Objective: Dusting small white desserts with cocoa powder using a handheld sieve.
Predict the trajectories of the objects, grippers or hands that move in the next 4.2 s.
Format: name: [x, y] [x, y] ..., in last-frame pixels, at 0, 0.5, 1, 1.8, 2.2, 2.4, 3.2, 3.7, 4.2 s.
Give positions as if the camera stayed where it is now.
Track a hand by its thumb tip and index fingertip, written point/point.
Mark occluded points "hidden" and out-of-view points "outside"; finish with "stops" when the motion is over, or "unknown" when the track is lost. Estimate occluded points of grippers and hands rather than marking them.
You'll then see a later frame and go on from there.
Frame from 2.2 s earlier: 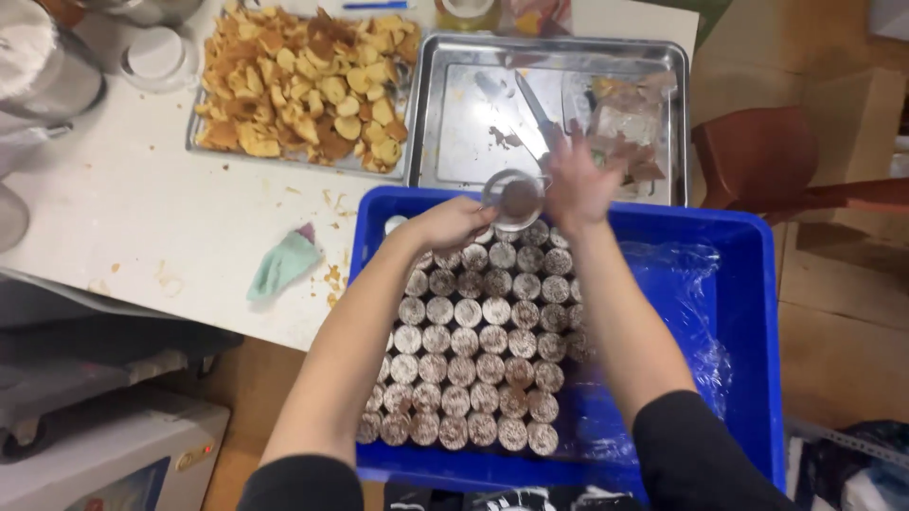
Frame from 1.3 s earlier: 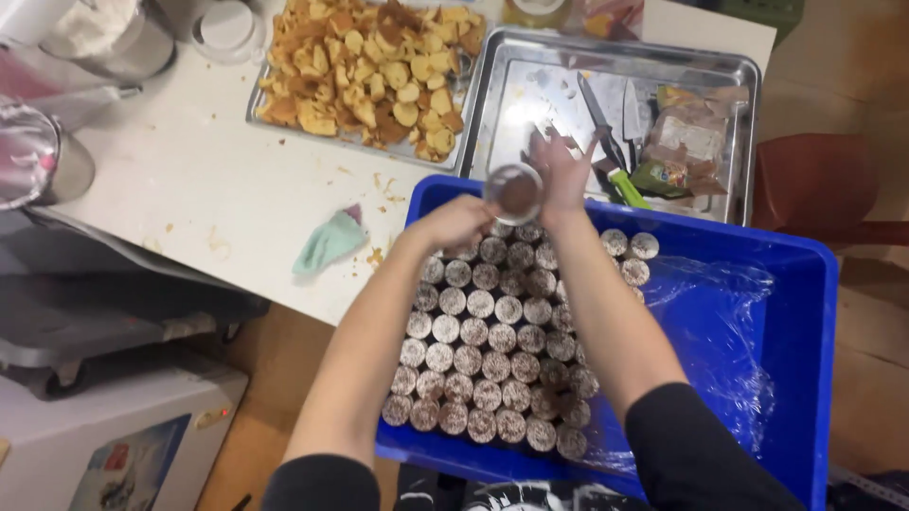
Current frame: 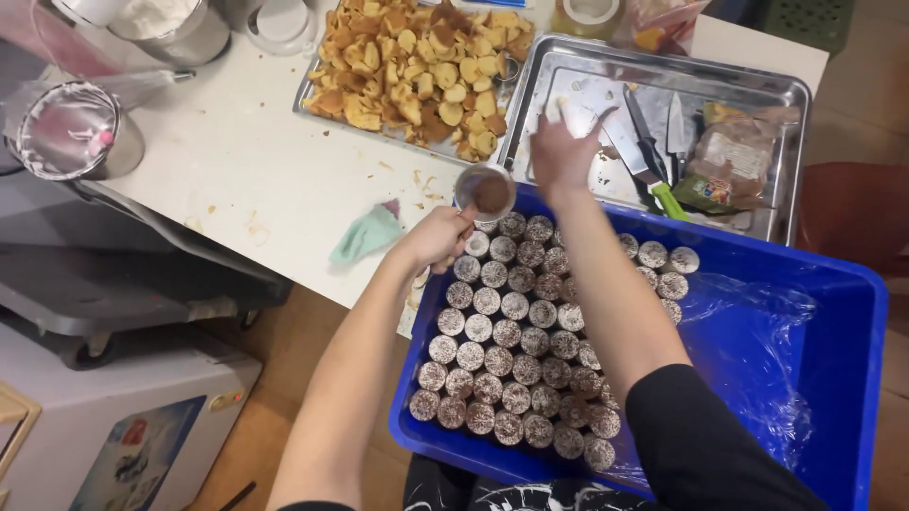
small metal sieve: [486, 193] [471, 205] [472, 213] [471, 266] [456, 303] [452, 317] [507, 275] [525, 270] [565, 276]
left hand: [477, 203]/[467, 232] [463, 221]/[455, 250] [459, 233]/[451, 261] [451, 284]/[447, 315] [447, 318]/[443, 350] [443, 327]/[439, 359] [487, 294]/[478, 325] [499, 289]/[486, 319] [531, 296]/[517, 322]
right hand: [600, 112]/[540, 100] [552, 124]/[509, 118] [544, 135]/[522, 145] [544, 171]/[527, 183] [603, 198]/[527, 193] [592, 218]/[518, 194] [640, 207]/[581, 219] [672, 200]/[611, 186] [745, 226]/[681, 177]

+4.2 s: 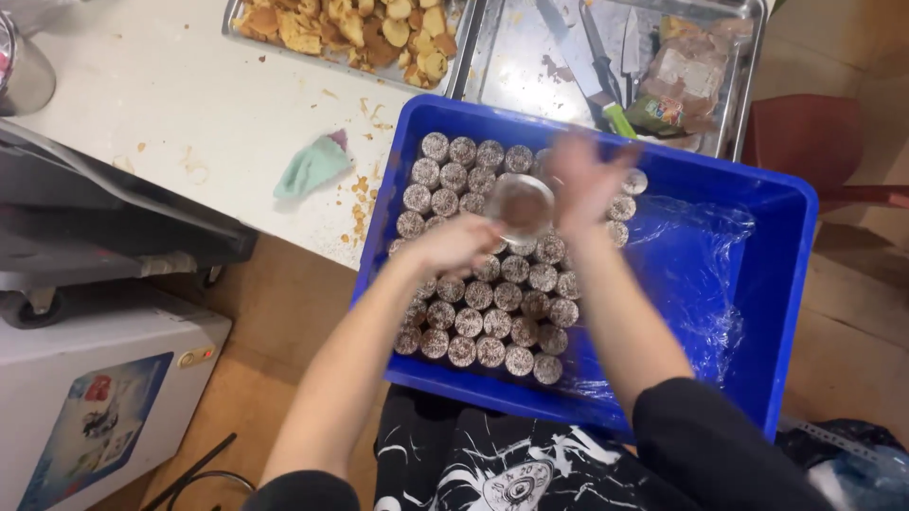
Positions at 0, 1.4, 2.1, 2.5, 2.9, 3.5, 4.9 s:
small metal sieve: [520, 209] [615, 194] [652, 193] [665, 156] [679, 141] [659, 167] [617, 148]
left hand: [487, 231]/[474, 257] [584, 209]/[565, 233] [624, 206]/[601, 232] [643, 175]/[617, 205] [659, 153]/[630, 179] [635, 175]/[607, 194] [603, 161]/[582, 184]
right hand: [696, 156]/[637, 110] [786, 167]/[739, 165] [797, 177]/[769, 140] [843, 146]/[770, 111] [841, 126]/[762, 76] [820, 160]/[758, 113] [762, 136]/[705, 91]

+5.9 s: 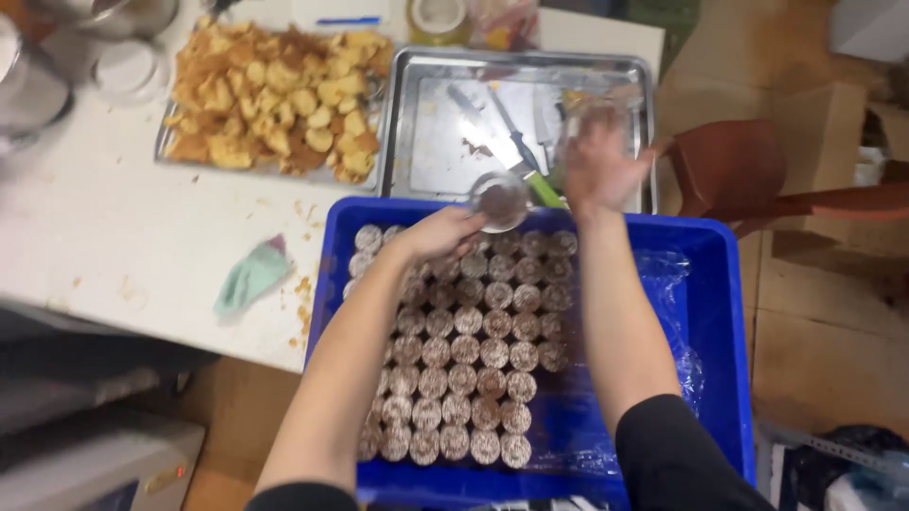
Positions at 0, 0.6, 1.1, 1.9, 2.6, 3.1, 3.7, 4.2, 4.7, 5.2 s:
small metal sieve: [498, 202] [403, 206] [348, 223] [380, 358] [434, 441] [380, 461] [344, 432] [434, 455] [470, 465] [532, 467]
left hand: [485, 213]/[476, 240] [405, 222]/[395, 250] [347, 236]/[339, 268] [356, 382]/[352, 402] [416, 451]/[389, 479] [369, 473]/[346, 504] [327, 455]/[303, 488] [417, 468]/[394, 496] [456, 475]/[438, 502] [507, 478]/[490, 508]
right hand: [640, 136]/[582, 107] [504, 131]/[451, 125] [435, 117]/[384, 120] [454, 245]/[383, 242] [585, 384]/[501, 335] [560, 405]/[469, 353] [477, 370]/[407, 325] [602, 421]/[511, 373] [650, 414]/[550, 345] [692, 404]/[593, 363]

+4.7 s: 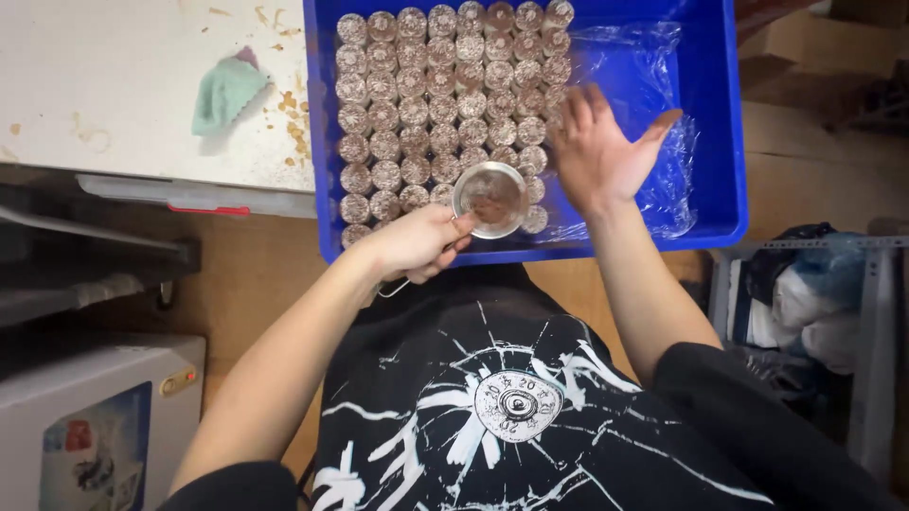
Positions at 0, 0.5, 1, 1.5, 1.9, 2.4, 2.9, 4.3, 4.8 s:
small metal sieve: [490, 200] [551, 189] [580, 200] [566, 153] [570, 119] [579, 49] [538, 2] outside outside
left hand: [477, 213]/[463, 239] [527, 205]/[513, 234] [556, 211]/[536, 240] [559, 177]/[542, 204] [557, 141]/[541, 172] [573, 73]/[556, 106] [534, 36]/[528, 71] outside outside/[435, 1]
right hand: [662, 114]/[558, 85] [700, 107]/[602, 92] [696, 104]/[594, 86] [740, 60]/[643, 61] [736, 31]/[633, 2] outside outside outside outside

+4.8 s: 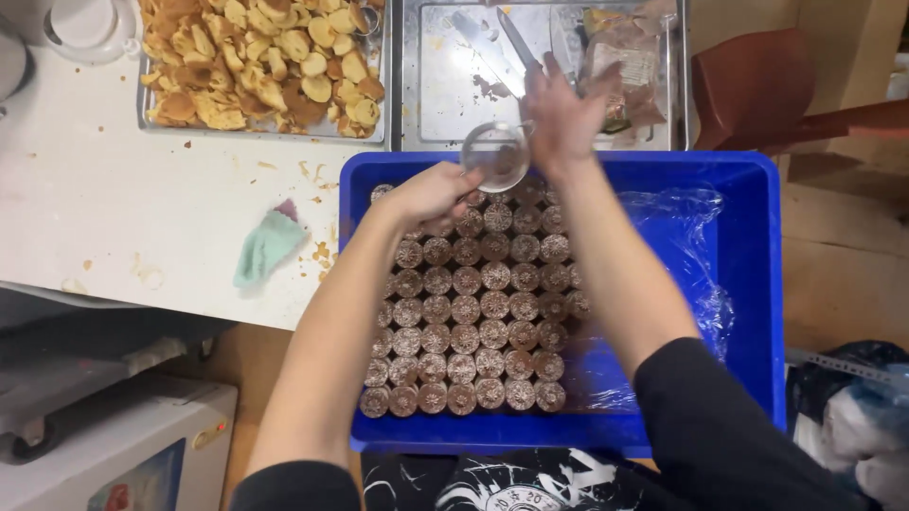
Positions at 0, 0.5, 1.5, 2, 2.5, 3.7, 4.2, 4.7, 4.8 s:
small metal sieve: [496, 156] [445, 161] [374, 173] [383, 158] [549, 205] [387, 469] [428, 487] [637, 422] [666, 407]
left hand: [488, 177]/[479, 204] [443, 176]/[431, 205] [355, 195]/[353, 217] [379, 176]/[374, 204] [535, 227]/[534, 253] [392, 491]/outside outside [624, 456]/[620, 474] [647, 441]/[655, 461]
right hand: [641, 74]/[555, 53] [600, 68]/[533, 55] [480, 85]/[427, 77] [520, 69]/[446, 68] [695, 139]/[630, 100] [617, 454]/[602, 448] [635, 460]/[626, 460] [728, 388]/[660, 361] [748, 377]/[671, 353]

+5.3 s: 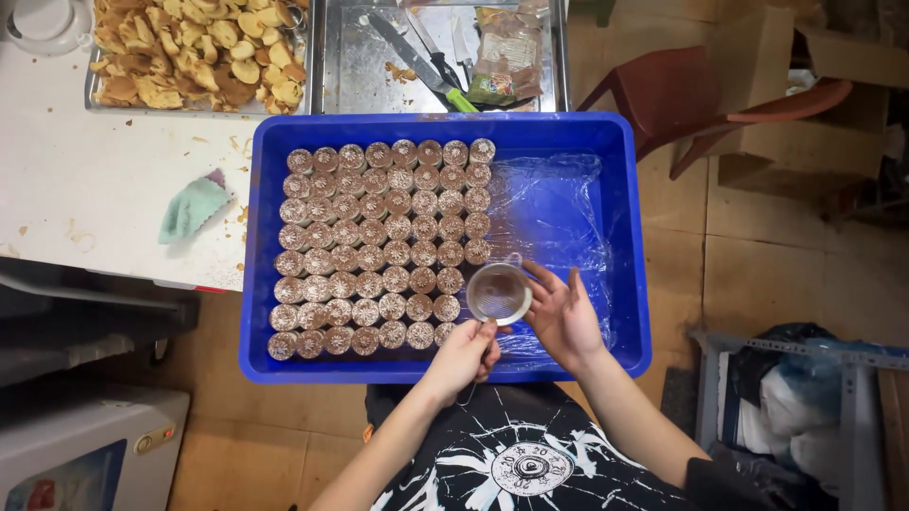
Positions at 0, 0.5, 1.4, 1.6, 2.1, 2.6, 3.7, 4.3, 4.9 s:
small metal sieve: [498, 294] [433, 273] [516, 264] [525, 264] [527, 271] [528, 283] [555, 277] [548, 275] [513, 151]
left hand: [494, 323]/[509, 340] [423, 296]/[432, 317] [506, 289]/[504, 308] [517, 291]/[513, 308] [512, 299]/[511, 311] [507, 309]/[511, 317] [538, 304]/[540, 311] [532, 301]/[535, 309] [492, 179]/[490, 203]
right hand: [577, 264]/[524, 264] [525, 269]/[485, 264] [568, 243]/[527, 244] [578, 252]/[545, 247] [525, 323]/[527, 275] [511, 337]/[518, 289] [544, 332]/[553, 282] [536, 327]/[546, 276] [606, 124]/[592, 101]

